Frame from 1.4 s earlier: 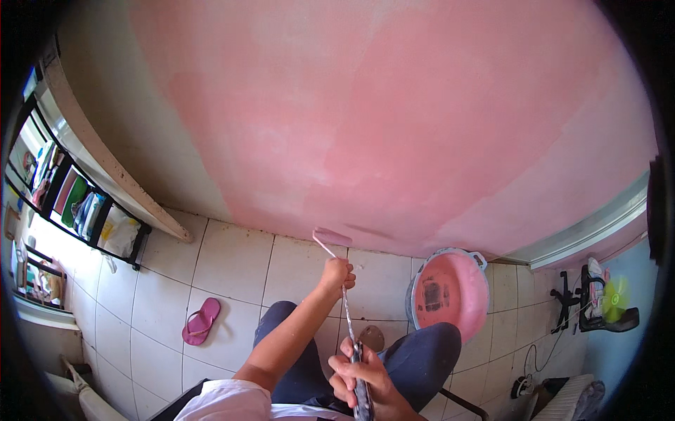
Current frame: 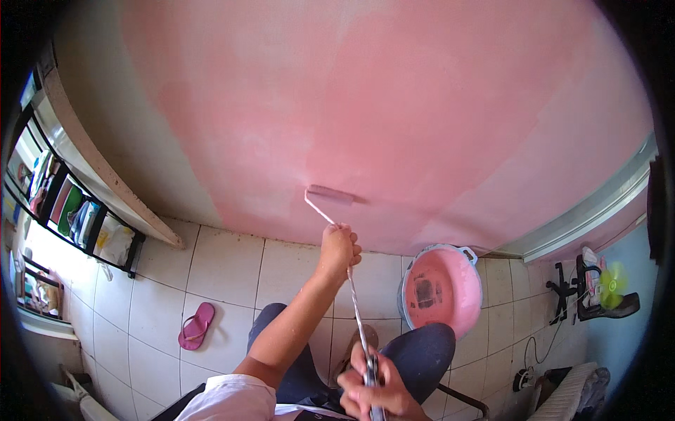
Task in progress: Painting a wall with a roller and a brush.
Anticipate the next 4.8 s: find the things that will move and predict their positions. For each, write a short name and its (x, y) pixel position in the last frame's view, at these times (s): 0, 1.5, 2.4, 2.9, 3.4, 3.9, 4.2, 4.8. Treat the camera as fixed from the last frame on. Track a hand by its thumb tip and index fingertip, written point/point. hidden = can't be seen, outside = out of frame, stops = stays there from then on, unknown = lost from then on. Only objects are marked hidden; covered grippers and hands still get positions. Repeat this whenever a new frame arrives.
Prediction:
long-handled paint roller: (350, 276) (329, 295) (326, 303) (332, 301) (319, 310) (291, 307) (282, 301) (299, 291)
left hand: (351, 225)/(346, 230) (340, 245)/(340, 251) (337, 251)/(335, 257) (339, 250)/(337, 258) (324, 255)/(325, 263) (296, 257)/(297, 262) (285, 257)/(287, 265) (308, 249)/(308, 255)
right hand: (354, 393)/(364, 370) (304, 368)/(319, 364) (311, 366)/(323, 368) (313, 366)/(325, 368) (305, 381)/(312, 379) (284, 371)/(289, 381) (279, 341)/(280, 354) (283, 340)/(279, 349)

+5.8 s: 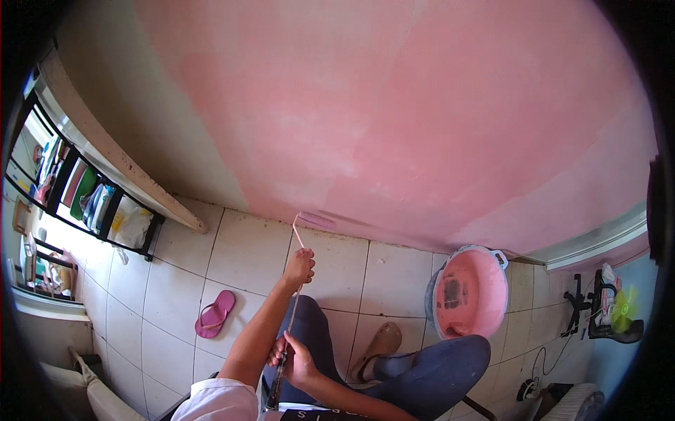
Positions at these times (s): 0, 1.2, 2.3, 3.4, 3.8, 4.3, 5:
long-handled paint roller: (297, 295) (292, 283) (298, 276) (320, 299) (326, 285) (359, 267) (345, 262)
left hand: (311, 249)/(311, 256) (308, 235)/(303, 244) (315, 216)/(309, 227) (318, 251)/(319, 260) (310, 237)/(312, 248) (343, 224)/(346, 232) (322, 224)/(324, 229)
right hand: (289, 333)/(281, 350) (262, 346)/(274, 365) (250, 363)/(268, 386) (330, 353)/(318, 358) (363, 358)/(357, 344) (406, 351)/(400, 346) (387, 332)/(384, 331)

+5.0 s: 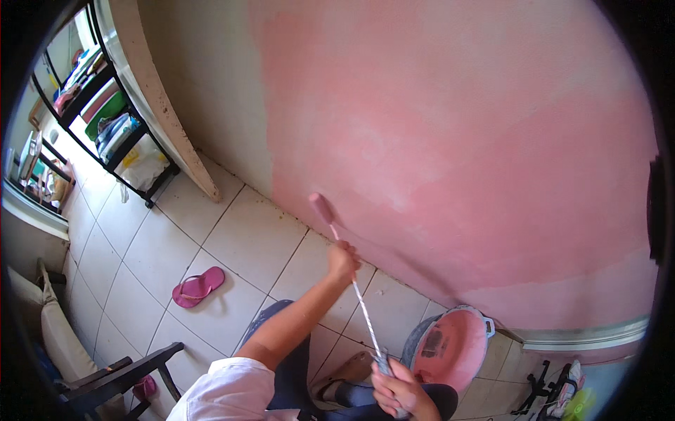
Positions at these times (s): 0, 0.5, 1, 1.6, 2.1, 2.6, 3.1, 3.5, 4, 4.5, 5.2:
long-handled paint roller: (356, 289) (353, 293) (363, 296) (330, 277) (354, 285) (309, 288) (366, 310) (379, 320) (312, 269) (380, 324) (328, 299)
left hand: (342, 240)/(342, 245) (340, 235)/(341, 244) (352, 239)/(352, 247) (323, 225)/(326, 231) (342, 236)/(346, 242) (304, 235)/(307, 246) (363, 248)/(366, 263) (374, 258)/(379, 274) (302, 203)/(306, 212) (382, 267)/(384, 283) (318, 231)/(319, 245)
right hand: (378, 373)/(375, 370) (377, 373)/(373, 383) (381, 381)/(377, 392) (351, 358)/(345, 366) (381, 366)/(372, 375) (330, 362)/(325, 372) (370, 384)/(363, 398) (382, 386)/(373, 404) (336, 345)/(333, 364) (371, 397)/(364, 413) (344, 372)/(344, 391)

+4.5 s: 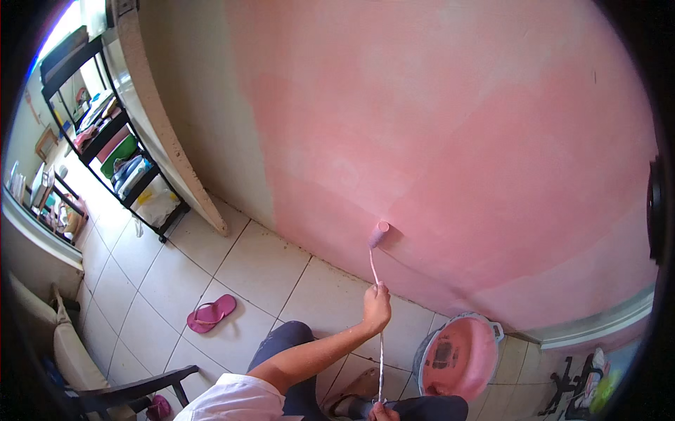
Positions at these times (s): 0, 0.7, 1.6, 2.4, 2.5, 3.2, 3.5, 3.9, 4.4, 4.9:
long-handled paint roller: (381, 333) (329, 310) (399, 328) (387, 314) (400, 320) (347, 288) (290, 262) (354, 322) (400, 315) (441, 321)
left hand: (379, 281)/(383, 295) (317, 252)/(319, 264) (388, 270)/(389, 279) (368, 253)/(370, 265) (384, 261)/(385, 274) (329, 227)/(333, 240) (282, 205)/(289, 218) (346, 252)/(350, 268) (384, 245)/(389, 258) (414, 256)/(417, 267)
right hand: (377, 402)/(372, 418) (347, 377)/(350, 396) (404, 397)/(406, 414) (405, 386)/(408, 405) (411, 392)/(414, 411) (370, 359)/(375, 384) (314, 337)/(322, 361) (372, 409)/outside (414, 394)/(414, 394) (465, 398)/(458, 395)

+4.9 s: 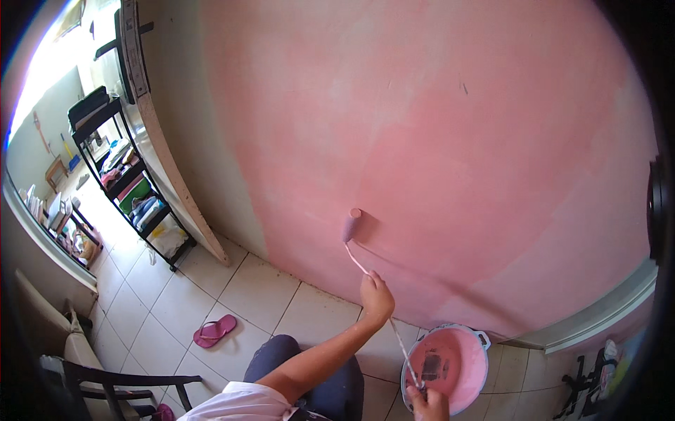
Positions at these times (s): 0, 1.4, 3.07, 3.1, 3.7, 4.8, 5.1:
long-handled paint roller: (391, 320) (323, 292) (376, 299) (373, 304) (471, 363) (412, 388) (412, 388)
left hand: (369, 270)/(376, 279) (305, 243)/(313, 250) (373, 322)/(374, 321) (368, 326)/(368, 325) (312, 334)/(313, 336) (376, 389)/(371, 391) (363, 390)/(359, 392)
right hand: (414, 386)/(413, 386) (348, 375)/(346, 382) (367, 389)/(368, 390) (367, 391)/(366, 392) outside (405, 412)/(394, 418) (442, 410)/(447, 411)

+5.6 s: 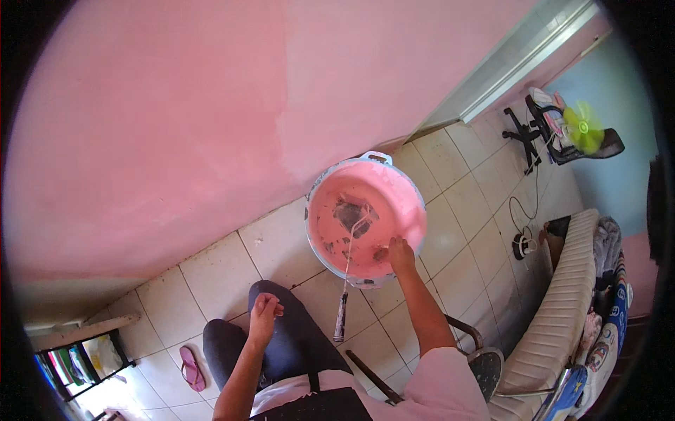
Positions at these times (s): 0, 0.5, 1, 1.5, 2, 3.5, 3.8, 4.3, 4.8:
wooden-handled paintbrush: (388, 250) (392, 258) (367, 217) (186, 262) (172, 255) (154, 252) (213, 267) (216, 268) (215, 249)
left hand: (274, 299)/(277, 301) (263, 301)/(266, 303) (230, 317)/(235, 317) (213, 323)/(218, 321) (203, 324)/(210, 324) (199, 334)/(204, 333) (192, 337)/(196, 336) (202, 325)/(207, 324) (204, 321)/(209, 320)
right hand: (395, 248)/(397, 244) (392, 250)/(393, 246) (403, 224)/(401, 229) (200, 276)/(207, 284) (187, 277)/(193, 285) (171, 262)/(178, 276) (220, 270)/(226, 281) (235, 269)/(240, 276) (234, 256)/(237, 247)

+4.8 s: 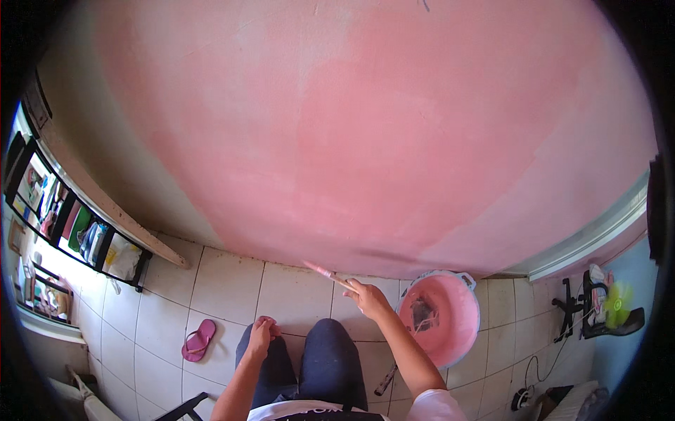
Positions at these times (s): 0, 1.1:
wooden-handled paintbrush: (333, 277) (351, 252)
right hand: (347, 291)/(350, 286) (367, 263)/(368, 260)

